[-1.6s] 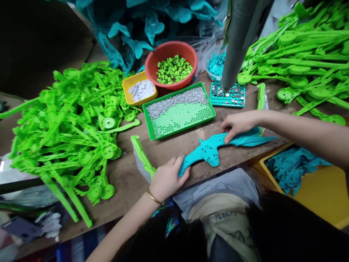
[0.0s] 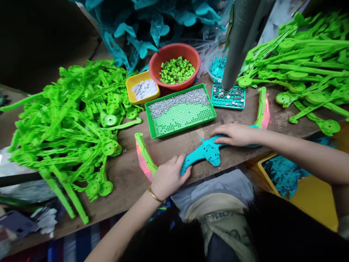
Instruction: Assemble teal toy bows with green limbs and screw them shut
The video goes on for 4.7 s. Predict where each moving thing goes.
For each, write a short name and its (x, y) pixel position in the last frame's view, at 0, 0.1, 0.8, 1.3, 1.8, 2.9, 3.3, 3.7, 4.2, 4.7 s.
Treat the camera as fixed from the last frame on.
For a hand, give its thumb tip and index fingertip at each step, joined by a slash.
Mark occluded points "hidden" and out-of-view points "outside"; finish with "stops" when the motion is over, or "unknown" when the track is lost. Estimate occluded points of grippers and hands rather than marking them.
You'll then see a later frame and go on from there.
teal toy bow with green limbs: (210, 151) (213, 151) (214, 149) (205, 156) (203, 156) (198, 157) (177, 160) (179, 160) (164, 168) (156, 168)
gray electric screwdriver: (240, 38) (240, 38) (210, 50) (169, 84) (169, 89) (153, 87) (168, 87) (162, 89) (136, 102) (136, 94)
left hand: (189, 167)/(186, 157) (192, 167)/(189, 158) (156, 147)/(147, 137) (149, 141)/(145, 141) (148, 143)/(148, 141) (145, 143)/(145, 139) (130, 129)/(126, 118) (159, 152)/(154, 147) (147, 146)/(150, 141) (141, 143)/(145, 140)
right hand: (215, 143)/(209, 137) (217, 142)/(212, 138) (165, 80)/(166, 58) (131, 107)/(140, 103) (128, 109)/(135, 101) (111, 110)/(117, 105) (129, 104)/(137, 101) (123, 105)/(133, 100) (92, 131)/(98, 126) (94, 125)/(102, 113)

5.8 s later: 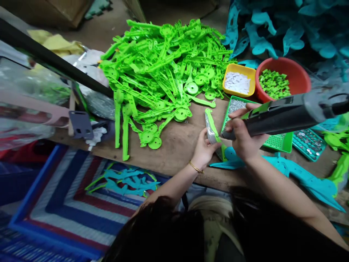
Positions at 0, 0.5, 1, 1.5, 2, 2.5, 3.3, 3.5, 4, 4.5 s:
teal toy bow with green limbs: (277, 164) (269, 168) (262, 172) (283, 164) (278, 163) (281, 166) (277, 165) (275, 164) (282, 170) (278, 170)
gray electric screwdriver: (278, 116) (280, 114) (281, 112) (282, 110) (318, 112) (294, 140) (296, 108) (290, 108) (315, 162) (281, 155)

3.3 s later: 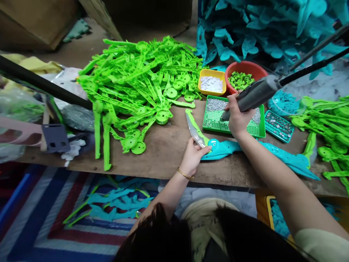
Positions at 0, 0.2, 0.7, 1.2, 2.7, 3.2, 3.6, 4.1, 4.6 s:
gray electric screwdriver: (254, 95) (251, 96) (260, 127) (243, 132) (250, 146) (278, 98) (267, 101) (264, 101) (291, 131)
left hand: (213, 147)/(202, 138) (213, 146)/(202, 138) (209, 144)/(203, 137) (207, 141)/(202, 136) (203, 156)/(196, 149) (203, 156)/(196, 150) (196, 151)/(193, 148) (215, 144)/(215, 142) (231, 154)/(225, 142)
right hand: (230, 96)/(231, 98) (227, 97)/(229, 98) (222, 139)/(229, 121) (206, 143)/(212, 125) (205, 155)/(211, 138) (247, 101)/(255, 96) (242, 101)/(246, 99) (239, 102)/(241, 102) (251, 132)/(263, 120)

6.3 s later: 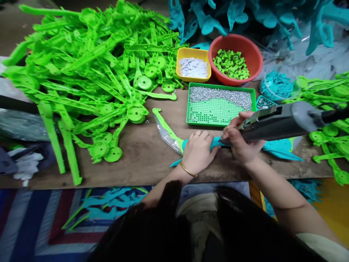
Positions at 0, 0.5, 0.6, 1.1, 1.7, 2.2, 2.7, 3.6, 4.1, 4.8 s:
gray electric screwdriver: (275, 123) (273, 93) (268, 96) (310, 94) (292, 119) (286, 96) (278, 100) (302, 133) (319, 156) (297, 98)
left hand: (218, 146)/(214, 140) (218, 147)/(212, 142) (218, 147)/(212, 142) (214, 148)/(208, 141) (244, 164)/(227, 136) (242, 163)/(229, 136) (241, 163)/(228, 136) (241, 161)/(234, 136) (239, 158)/(234, 136) (247, 147)/(239, 138)
right hand: (226, 133)/(238, 116) (238, 97)/(249, 84) (235, 97)/(243, 87) (257, 101)/(270, 89) (244, 127)/(252, 116) (247, 100)/(256, 92) (243, 103)/(245, 101) unknown

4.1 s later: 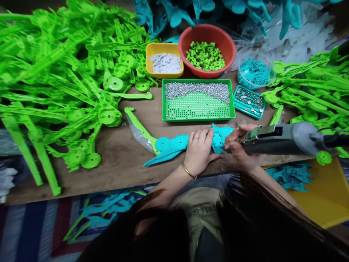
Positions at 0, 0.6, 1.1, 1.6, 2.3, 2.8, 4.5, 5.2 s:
teal toy bow with green limbs: (218, 139) (216, 135) (213, 136) (214, 137) (206, 138) (205, 138) (202, 136) (197, 140)
gray electric screwdriver: (278, 140) (260, 84) (300, 100) (283, 91) (269, 83) (263, 87) (293, 81) (301, 82)
left hand: (220, 151)/(213, 130) (227, 139)/(219, 131) (228, 138)/(221, 130) (227, 139)/(222, 128) (217, 139)/(212, 128) (217, 140)/(212, 128) (216, 139)/(210, 128) (211, 141)/(206, 131)
right hand: (229, 146)/(239, 129) (225, 90)/(226, 89) (258, 105)/(277, 87) unknown

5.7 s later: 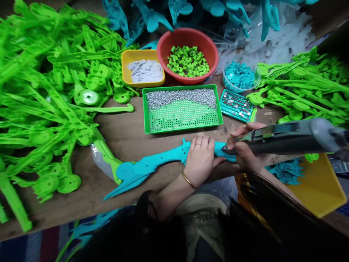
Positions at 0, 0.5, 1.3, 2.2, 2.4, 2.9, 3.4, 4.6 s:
gray electric screwdriver: hidden hidden (265, 92) (309, 128) (293, 114) (254, 84) (329, 112) outside
left hand: (223, 157)/(215, 140) (223, 156)/(214, 140) (224, 158)/(214, 139) (235, 159)/(230, 139) (234, 159)/(230, 139) (232, 160)/(231, 139) (233, 160)/(232, 137) (240, 171)/(232, 161)

